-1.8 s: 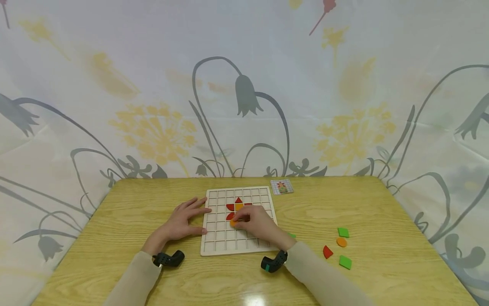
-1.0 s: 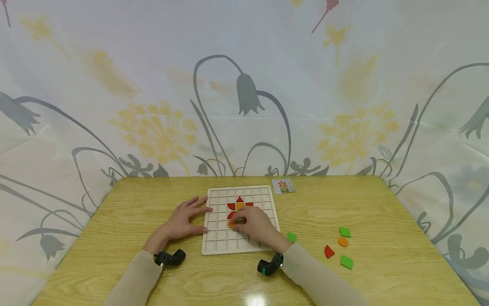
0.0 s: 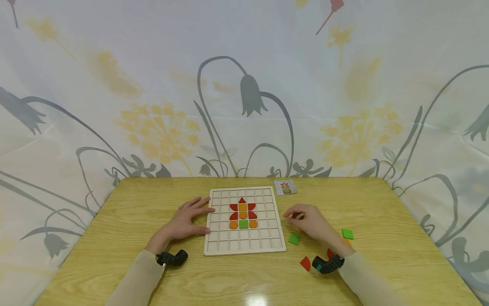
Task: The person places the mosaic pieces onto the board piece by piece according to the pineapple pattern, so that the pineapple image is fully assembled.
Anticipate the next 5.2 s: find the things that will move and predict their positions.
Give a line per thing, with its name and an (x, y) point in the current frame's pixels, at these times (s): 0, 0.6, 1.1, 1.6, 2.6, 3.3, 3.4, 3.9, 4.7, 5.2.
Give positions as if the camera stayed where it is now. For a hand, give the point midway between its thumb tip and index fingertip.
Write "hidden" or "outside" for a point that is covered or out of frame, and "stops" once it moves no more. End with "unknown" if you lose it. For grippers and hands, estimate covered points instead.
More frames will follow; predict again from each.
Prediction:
orange round mosaic piece: (347, 243) (347, 243) (345, 242) (341, 233) (292, 226) (249, 233) (247, 233) stops
right hand: (286, 218) (343, 233) (343, 240) (340, 232) (290, 224) (250, 233) (249, 233) (247, 235) (250, 230) (286, 215)

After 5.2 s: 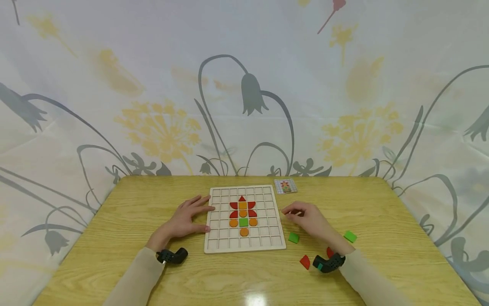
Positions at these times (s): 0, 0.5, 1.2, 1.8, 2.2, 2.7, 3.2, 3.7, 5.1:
green square mosaic piece: (350, 236) (350, 236) (348, 235) (343, 229) (327, 224) (294, 223) (264, 230) (255, 231) (254, 232)
right hand: (286, 214) (338, 222) (348, 234) (339, 227) (323, 224) (294, 223) (268, 229) (258, 232) (263, 224)

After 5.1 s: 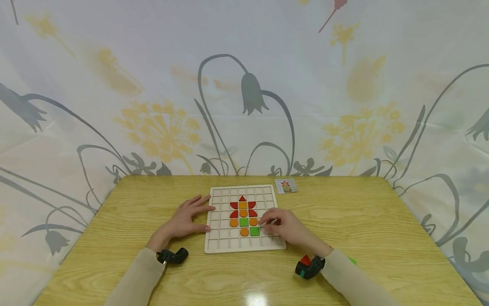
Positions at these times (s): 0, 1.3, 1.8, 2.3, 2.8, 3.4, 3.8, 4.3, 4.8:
green square mosaic piece: (294, 238) (294, 238) (295, 240) (296, 237) (295, 232) (275, 226) (256, 227) (236, 230) (233, 231)
right hand: (263, 224) (296, 235) (295, 236) (294, 237) (293, 231) (276, 227) (257, 227) (239, 232) (236, 234)

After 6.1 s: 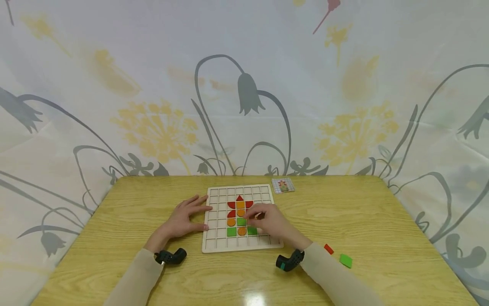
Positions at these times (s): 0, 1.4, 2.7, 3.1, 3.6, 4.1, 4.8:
green square mosaic piece: (345, 261) (346, 261) (341, 233) (334, 225) (316, 216) (281, 219) (244, 237)
right hand: (248, 220) (343, 254) (338, 227) (333, 223) (317, 217) (283, 221) (247, 238)

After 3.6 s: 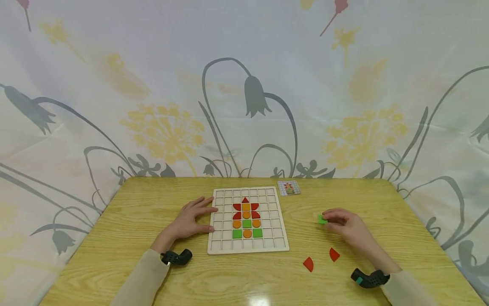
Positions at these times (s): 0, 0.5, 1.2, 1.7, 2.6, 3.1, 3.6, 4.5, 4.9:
green square mosaic piece: (322, 219) (287, 222) (249, 239) (247, 243) stops
red quarter-circle mosaic piece: (334, 254) (334, 254) (334, 254) (334, 254) (334, 254) (334, 254) (334, 254) (331, 253) (332, 236)
right hand: (323, 221) (289, 224) (252, 240) (251, 245) (260, 232) (302, 227) (331, 233) (331, 249) (329, 235)

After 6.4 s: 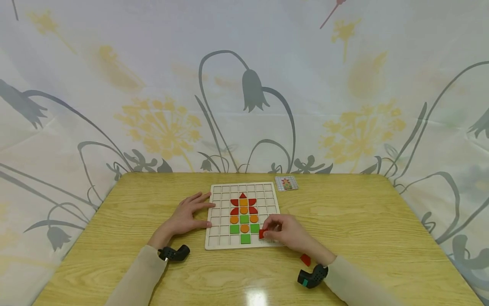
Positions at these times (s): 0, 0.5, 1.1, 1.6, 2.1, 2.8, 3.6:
right hand: (265, 232) (259, 236) (257, 236) (257, 235) (272, 226) (302, 252) (303, 252)

